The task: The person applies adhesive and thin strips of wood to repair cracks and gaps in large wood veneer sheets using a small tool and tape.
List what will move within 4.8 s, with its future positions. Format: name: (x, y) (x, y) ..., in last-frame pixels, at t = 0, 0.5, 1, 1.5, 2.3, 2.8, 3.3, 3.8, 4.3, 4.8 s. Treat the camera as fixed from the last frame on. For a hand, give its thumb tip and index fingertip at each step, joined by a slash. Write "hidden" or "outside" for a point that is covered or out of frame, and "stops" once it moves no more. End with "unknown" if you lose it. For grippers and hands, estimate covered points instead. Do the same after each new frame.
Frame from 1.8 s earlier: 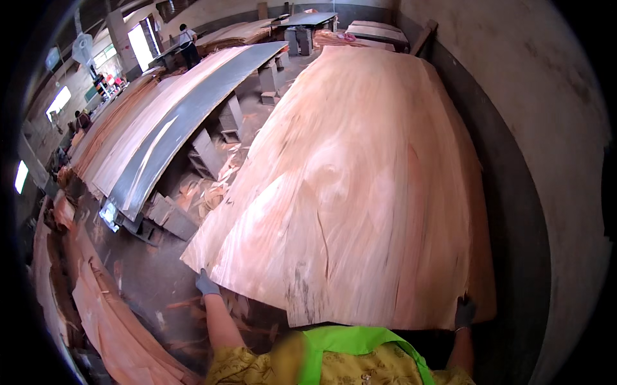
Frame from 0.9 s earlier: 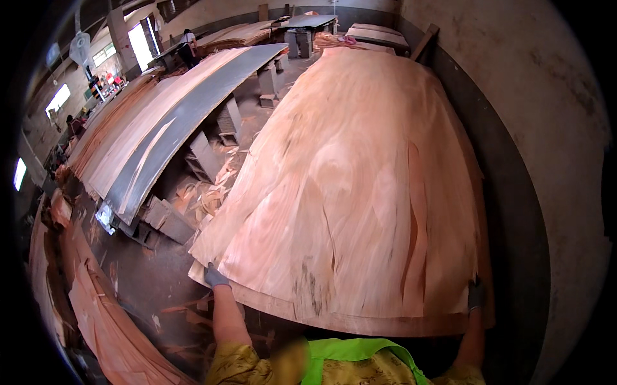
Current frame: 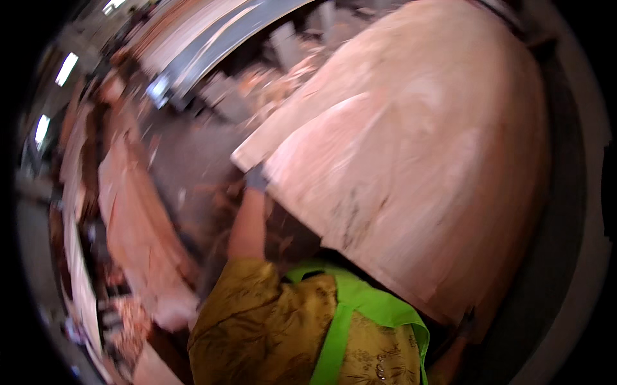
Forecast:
large pale veneer sheet: (424, 130) (420, 142) (422, 172) (423, 152) (438, 135) stops
narrow veneer offcut: hidden hidden hidden hidden (364, 181) (364, 181) (364, 181) (358, 173) (313, 168) (307, 185)
long bamboo stick: hidden hidden hidden (451, 334) (454, 350) (468, 364) (551, 259) (551, 264) (526, 260) (493, 236)
small dark knife: (474, 314) (464, 322) (454, 323) (453, 318) hidden hidden hidden hidden hidden hidden
left hand: (260, 159)/(259, 156) (259, 163)/(261, 161) (251, 168)/(256, 173) (247, 159)/(250, 164) (345, 219)/(346, 199) (350, 218)/(349, 197) (352, 231)/(348, 214) (334, 194)/(334, 187) (278, 191)/(280, 185) (287, 206)/(284, 201)
right hand: (470, 307)/(473, 307) (463, 316)/(467, 314) (453, 320)/(459, 319) (450, 318)/(455, 318) (410, 353)/(410, 356) (420, 381)/(422, 384) (474, 366)/(477, 371) (469, 365)/(476, 372) (443, 333)/(444, 337) (439, 323)/(444, 321)

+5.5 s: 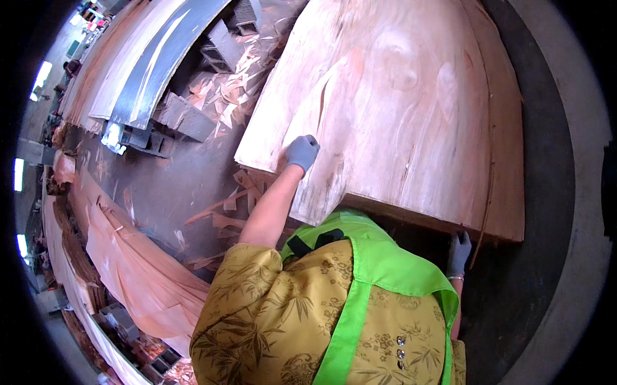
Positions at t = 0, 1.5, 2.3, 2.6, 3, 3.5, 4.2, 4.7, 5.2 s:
narrow veneer offcut: (318, 149) (315, 140) (294, 176) (313, 203) (346, 205) (343, 196) (333, 196) (306, 212) (284, 225)
small dark knife: (461, 237) (347, 157) (390, 167) (414, 194) (412, 182) (407, 184) (391, 188) (439, 217) hidden
left hand: (319, 146)/(311, 141) (336, 164)/(339, 161) (283, 149)/(285, 150) (261, 229)/(257, 223) (370, 177)/(381, 172) (377, 169)/(392, 166) (383, 175)/(398, 172) (362, 207)/(359, 205) (260, 242)/(255, 241)
right hand: (453, 233)/(456, 228) (371, 146)/(363, 135) (375, 175)/(372, 181) (402, 193)/(397, 197) (400, 180)/(397, 181) (397, 181)/(392, 184) (381, 186)/(377, 188) (436, 220)/(438, 213) (475, 244)/(478, 243)

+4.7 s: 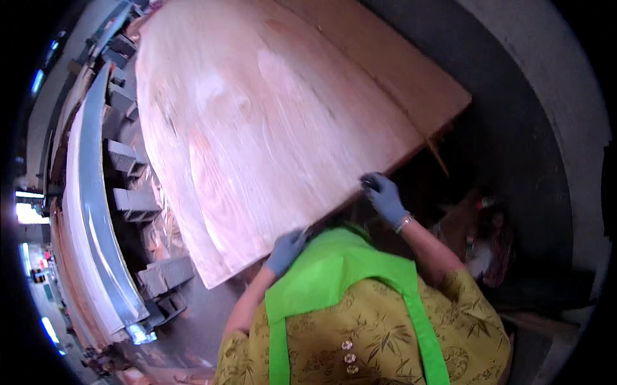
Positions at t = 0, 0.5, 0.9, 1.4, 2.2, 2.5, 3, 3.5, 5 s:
narrow veneer offcut: (288, 266) (288, 285) (292, 265) hidden hidden hidden hidden hidden hidden
long bamboo stick: (376, 82) (376, 82) (342, 30) (375, 12) (360, 20) (387, 66) (442, 105) (410, 39) (256, 10)
small dark knife: (368, 182) hidden hidden hidden hidden hidden hidden hidden (377, 140)
left hand: (305, 237)/(306, 234) (285, 312)/(283, 313) (292, 301)/(290, 301) (288, 282)/(284, 280) (291, 278)/(289, 277) (299, 252)/(296, 249) (347, 208)/(348, 201) (329, 231)/(329, 224) unknown
right hand: (368, 187)/(364, 180) (433, 150)/(435, 146) (430, 154)/(432, 148) (478, 120)/(479, 112) (435, 112)/(438, 119) (461, 199)/(468, 195) (503, 259)/(510, 255) (475, 142)/(477, 143) (363, 117)/(367, 130)

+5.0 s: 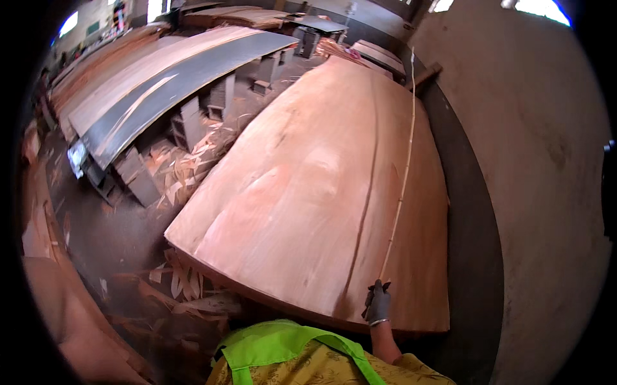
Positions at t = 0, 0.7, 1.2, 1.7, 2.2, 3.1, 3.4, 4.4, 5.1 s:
long bamboo stick: (408, 164) (292, 126) (170, 76) (115, 79) (87, 100) (90, 89) (81, 93) (96, 84) (100, 77)
small dark knife: (371, 300) (285, 240) hidden hidden hidden hidden (88, 156) (92, 128) (94, 125)
long peach veneer sheet: (149, 67) (149, 67) (149, 67) (149, 67) (149, 67) (149, 67) (149, 67) (107, 88) (114, 79)
right hand: (379, 280)/(372, 289) (285, 220)/(281, 232) (169, 150)/(169, 157) (109, 142)/(107, 149) (73, 157)/(74, 158) (87, 215)/(92, 217) (83, 163)/(86, 162) (89, 129)/(92, 132) (92, 124)/(93, 129)

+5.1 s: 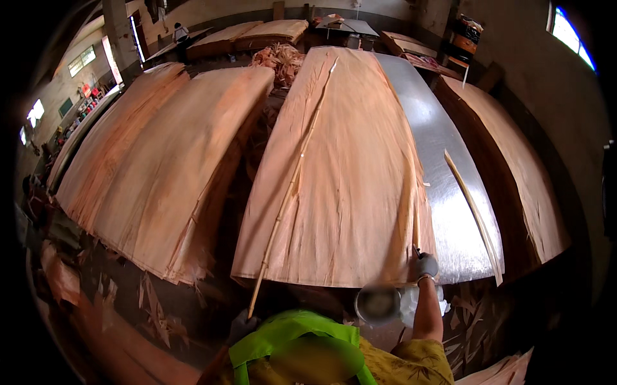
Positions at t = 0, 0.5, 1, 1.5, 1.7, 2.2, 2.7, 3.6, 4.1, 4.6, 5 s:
long bamboo stick: (301, 159) (288, 156) (289, 163) (290, 164) (291, 166) (277, 167) (270, 147) (286, 145) (283, 141) (271, 289) (268, 291)
small dark knife: (417, 252) (393, 213) (410, 233) (430, 231) (428, 226) (353, 190) (282, 217) (354, 240) (300, 214) (245, 229) (317, 234)
long peach veneer sheet: (342, 159) (339, 164) (340, 168) (346, 174) (345, 175) (330, 166) (320, 154) (315, 153) (308, 159) (282, 160) (280, 190)
left hand: (253, 318)/(254, 314) (243, 318)/(245, 313) (245, 320)/(247, 313) (243, 320)/(246, 313) (245, 322)/(247, 315) (245, 322)/(246, 318) (257, 300)/(260, 298) (274, 284)/(276, 285) (273, 296)/(268, 280) (279, 296)/(281, 295) (277, 298)/(279, 292)
right hand: (414, 254)/(418, 259) (389, 220)/(392, 221) (401, 234)/(402, 237) (423, 237)/(426, 240) (427, 233)/(431, 234) (349, 201)/(351, 197) (282, 224)/(285, 221) (351, 244)/(361, 245) (295, 222)/(297, 203) (245, 235)/(246, 220) (309, 234)/(306, 237)

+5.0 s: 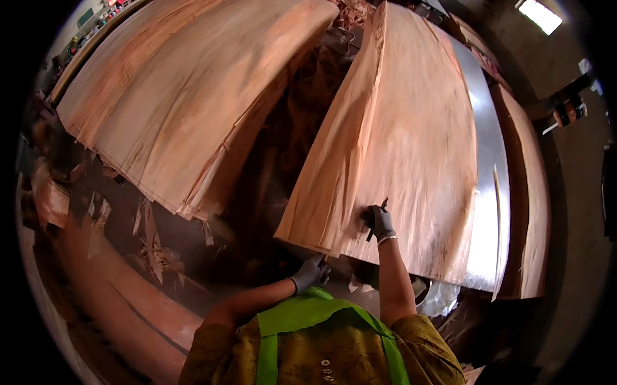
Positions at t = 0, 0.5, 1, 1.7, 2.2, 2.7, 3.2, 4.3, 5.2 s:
long bamboo stick: (324, 260) (336, 272) (369, 274) stops
small dark knife: (382, 208) (359, 205) (363, 208) (378, 194) (475, 209) (501, 231) (474, 241) (457, 273) hidden
long peach veneer sheet: (337, 140) (340, 144) (341, 109) (337, 86) (382, 87) (426, 130) (415, 142) (462, 171) (484, 182)
thin veneer strips: (498, 226) (498, 226) (498, 226) (498, 226) (498, 226) (498, 226) (498, 226) (498, 226) (486, 229)
left hand: (327, 267)/(329, 260) (335, 274)/(334, 268) (310, 272)/(315, 270) (251, 229)/(255, 229) (294, 215)/(304, 239) (322, 201)/(336, 203) (304, 207)/(308, 203) (384, 247)/(380, 232) (457, 236)/(453, 231)
right hand: (374, 205)/(368, 206) (354, 202)/(346, 209) (350, 205)/(350, 207) (356, 190)/(363, 194) (454, 202)/(458, 206) (488, 228)/(486, 233) (465, 238)/(464, 244) (463, 265)/(452, 274) (486, 291)/(492, 290)

